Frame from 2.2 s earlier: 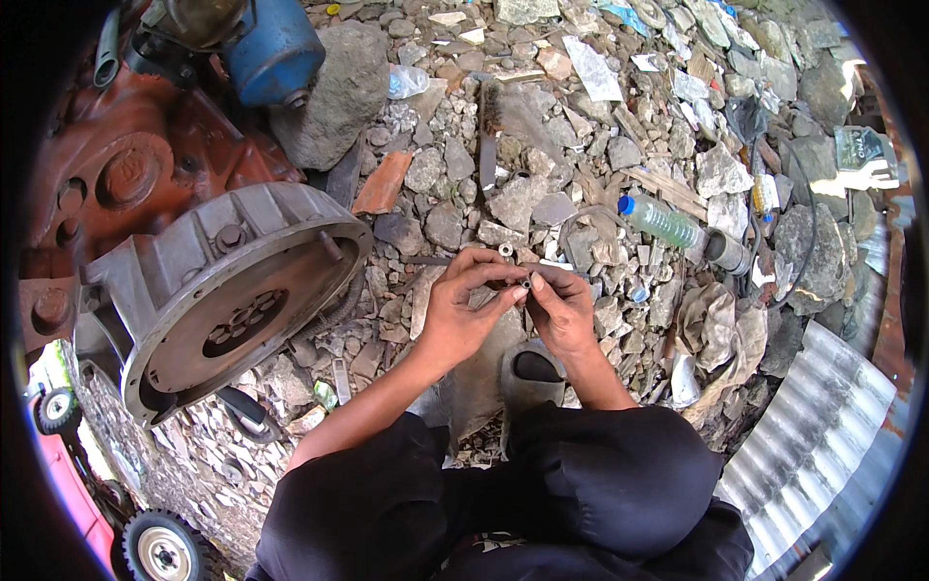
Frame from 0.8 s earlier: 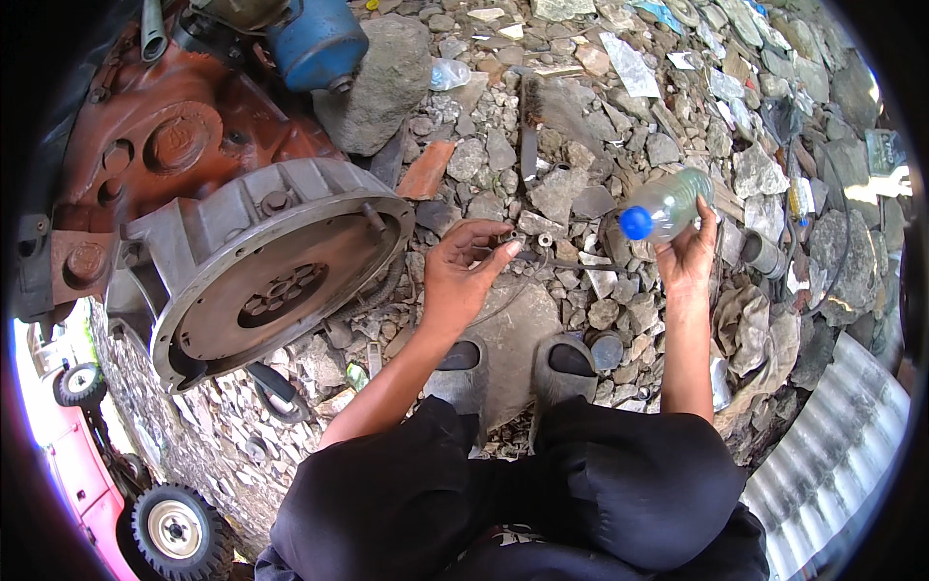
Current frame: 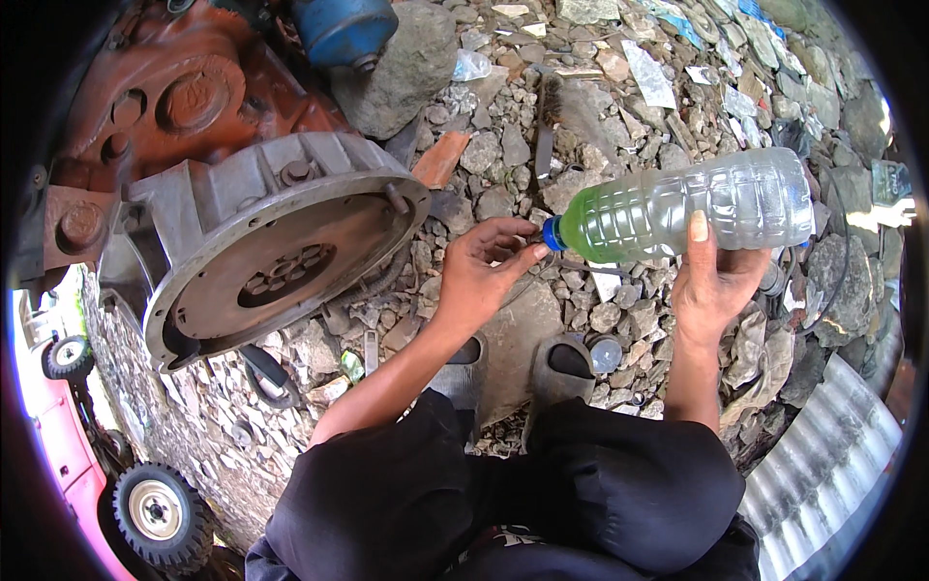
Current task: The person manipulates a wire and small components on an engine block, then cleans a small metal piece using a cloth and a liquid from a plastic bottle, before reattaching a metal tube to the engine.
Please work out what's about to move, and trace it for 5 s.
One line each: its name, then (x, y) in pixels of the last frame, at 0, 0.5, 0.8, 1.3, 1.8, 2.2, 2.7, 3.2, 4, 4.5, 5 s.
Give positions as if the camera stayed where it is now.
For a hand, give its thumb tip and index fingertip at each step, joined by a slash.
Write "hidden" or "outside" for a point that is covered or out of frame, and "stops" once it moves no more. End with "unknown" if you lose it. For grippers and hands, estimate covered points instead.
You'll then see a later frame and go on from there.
clear plastic bottle with blue cap: (682, 211) (689, 220) (686, 226) (677, 232) (676, 234) (652, 184) (694, 173) (696, 180) (682, 173) (688, 155) (681, 146)
small metal banjo bolt: (534, 241) (540, 242) (537, 241) (538, 242) (536, 240) (524, 230) (508, 219) stops
left hand: (539, 253)/(530, 232) (538, 255)/(531, 234) (540, 253)/(531, 232) (540, 255)/(531, 235) (541, 253)/(531, 232) (526, 242)/(526, 229) (504, 231)/(503, 209) (490, 225)/(496, 202) (510, 242)/(505, 201) (490, 222)/(497, 205) (484, 221)/(492, 213)
right hand: (695, 222)/(752, 197) (721, 230)/(762, 207) (713, 239)/(757, 217) (707, 245)/(762, 223) (705, 247)/(758, 225) (696, 184)/(673, 179) (711, 187)/(687, 173) (707, 190)/(687, 179) (702, 175)/(682, 165) (698, 158)/(679, 148) (685, 170)/(670, 164)

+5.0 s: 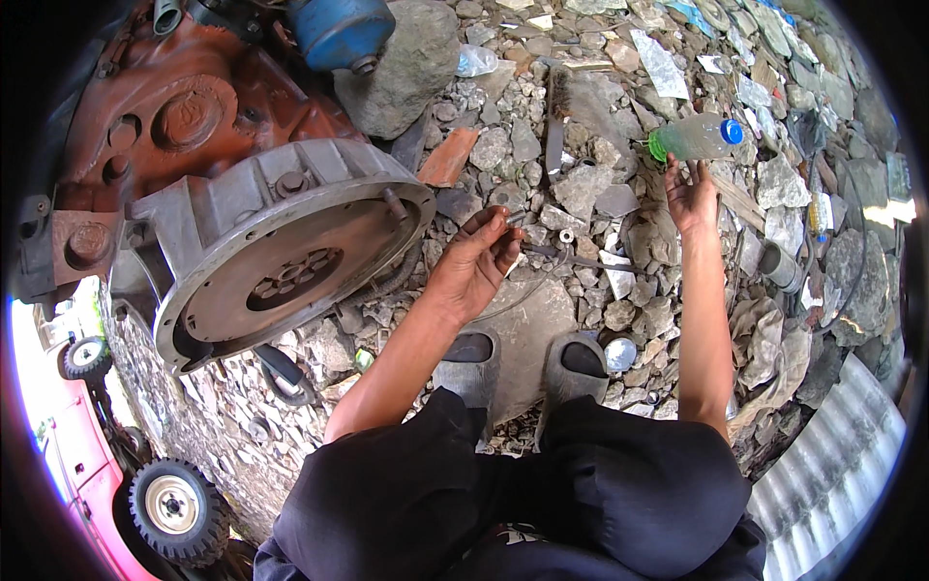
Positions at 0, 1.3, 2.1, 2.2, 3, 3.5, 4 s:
small metal banjo bolt: (514, 218) (511, 205) (504, 205) (498, 209) (494, 227) (504, 205) (499, 200)
wooden-handled wire brush: (555, 123) (544, 189) (559, 213) (537, 230) (538, 240) (545, 233) (557, 241)
right hand: (698, 161)/(683, 156) (564, 236)/(561, 253) (567, 256)/(571, 269) (558, 263)/(566, 269) (569, 267)/(579, 275) (566, 268)/(566, 287) (570, 276)/(570, 297)

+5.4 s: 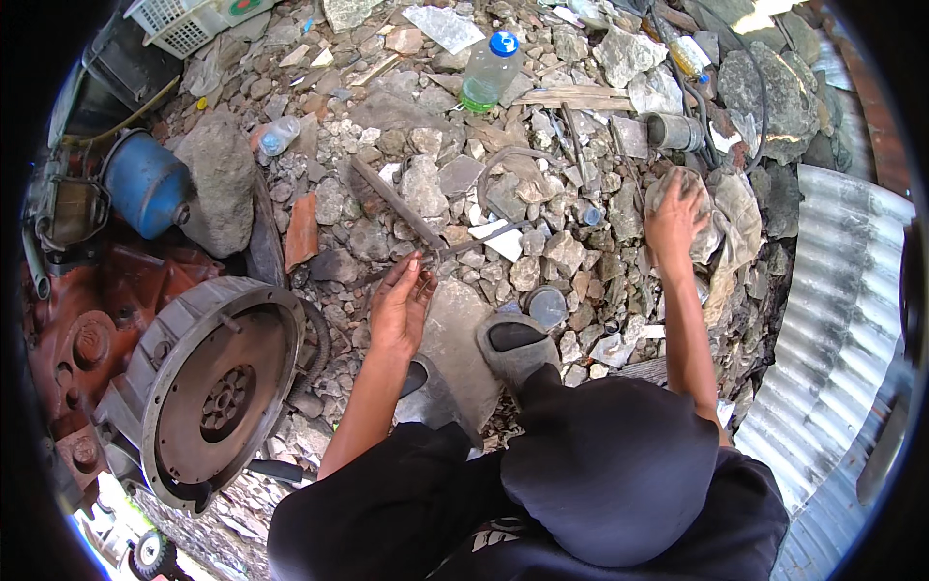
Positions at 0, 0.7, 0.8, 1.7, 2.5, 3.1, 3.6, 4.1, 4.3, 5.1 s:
small metal banjo bolt: (422, 256) hidden hidden hidden hidden (454, 277) (448, 261) (466, 264) (455, 267) hidden
dirty beige cloth: (708, 229) (540, 230) (531, 234) (517, 225) (515, 225) (515, 227) (508, 228) stops
left hand: (413, 265)/(416, 256) (439, 269)/(432, 253) (440, 269)/(432, 251) (423, 268)/(444, 261) (451, 276)/(452, 255) (457, 285)/(460, 252) (447, 270)/(439, 248) (448, 262)/(480, 252) (436, 261)/(464, 255) (453, 264)/(469, 261)
right hand: (655, 203)/(677, 176) (498, 257)/(494, 243) (471, 278)/(469, 260) (472, 269)/(478, 250) (469, 280)/(477, 271) (479, 276)/(479, 264) (511, 226)/(490, 239) (470, 267)/(480, 231) (474, 262)/(478, 236) (469, 258)/(471, 245)

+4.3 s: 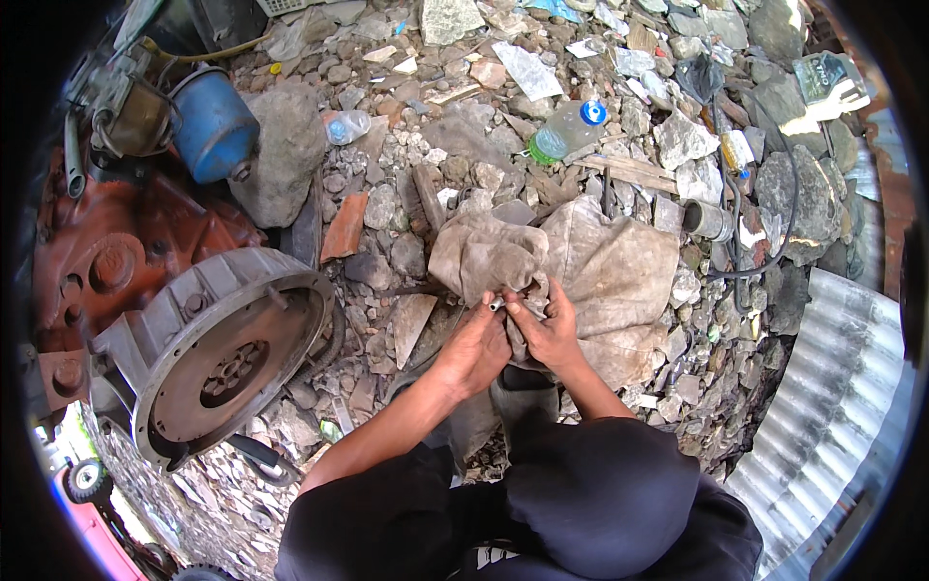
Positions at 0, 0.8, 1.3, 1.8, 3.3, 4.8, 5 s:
small metal banjo bolt: (496, 304) hidden hidden (540, 202) hidden hidden hidden
dirty beige cloth: (570, 282) (573, 278) (592, 277) (806, 267) hidden hidden hidden
left hand: (482, 293)/(507, 294) (492, 299)/(505, 301) (519, 302)/(530, 306) (525, 201)/(539, 198) unknown
right hand: (513, 303)/(521, 280) (508, 298)/(514, 287) (547, 292)/(548, 289) (898, 248)/(882, 234) unknown

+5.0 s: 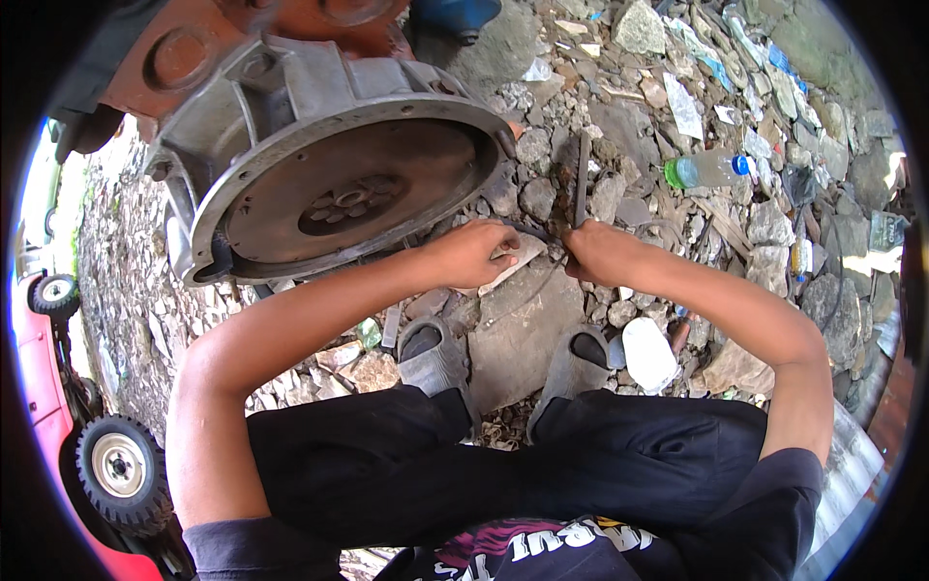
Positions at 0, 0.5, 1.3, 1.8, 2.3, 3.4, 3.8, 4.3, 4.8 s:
thin bent metal tube with eye fitting: (544, 283) (643, 74) hidden hidden hidden hidden outside outside outside
left hand: (517, 260)/(514, 246) (565, 7)/(616, 61) unknown
right hand: (573, 271)/(583, 256) (646, 156)/(637, 136) unknown

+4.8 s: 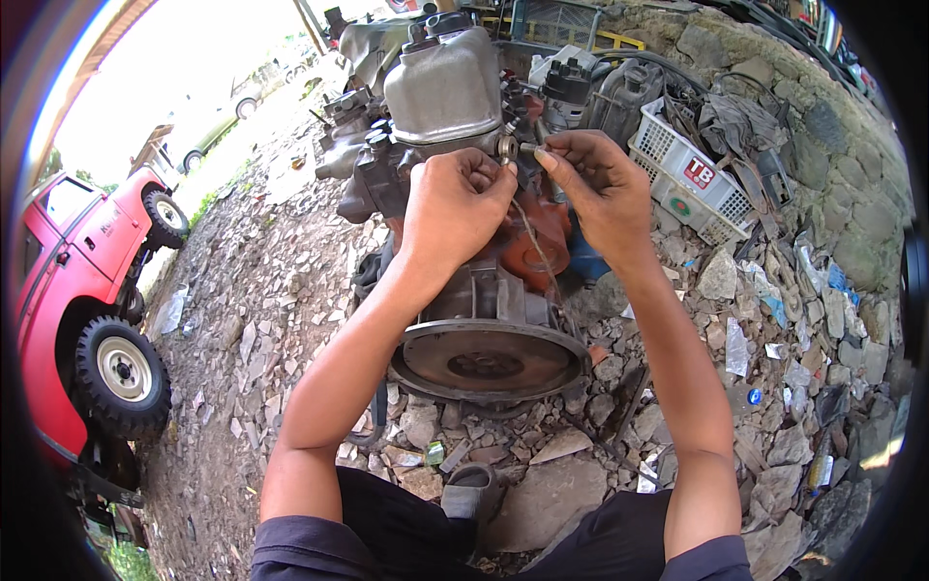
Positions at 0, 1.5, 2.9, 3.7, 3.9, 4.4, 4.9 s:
thin bent metal tube with eye fitting: (528, 228) (525, 225) (515, 212) stops
left hand: (511, 168)/(503, 187) (510, 172)/(490, 180) (482, 141)/(465, 159) (513, 152)/(512, 128) (516, 149)/(513, 126) (666, 249)/(673, 228) (659, 251)/(663, 232)
right hand: (544, 163)/(550, 146) (521, 154)/(527, 141) (528, 143)/(537, 144) (635, 251)/(655, 255) (654, 325)/(668, 323) (633, 380)/(644, 371) (638, 254)/(644, 252)

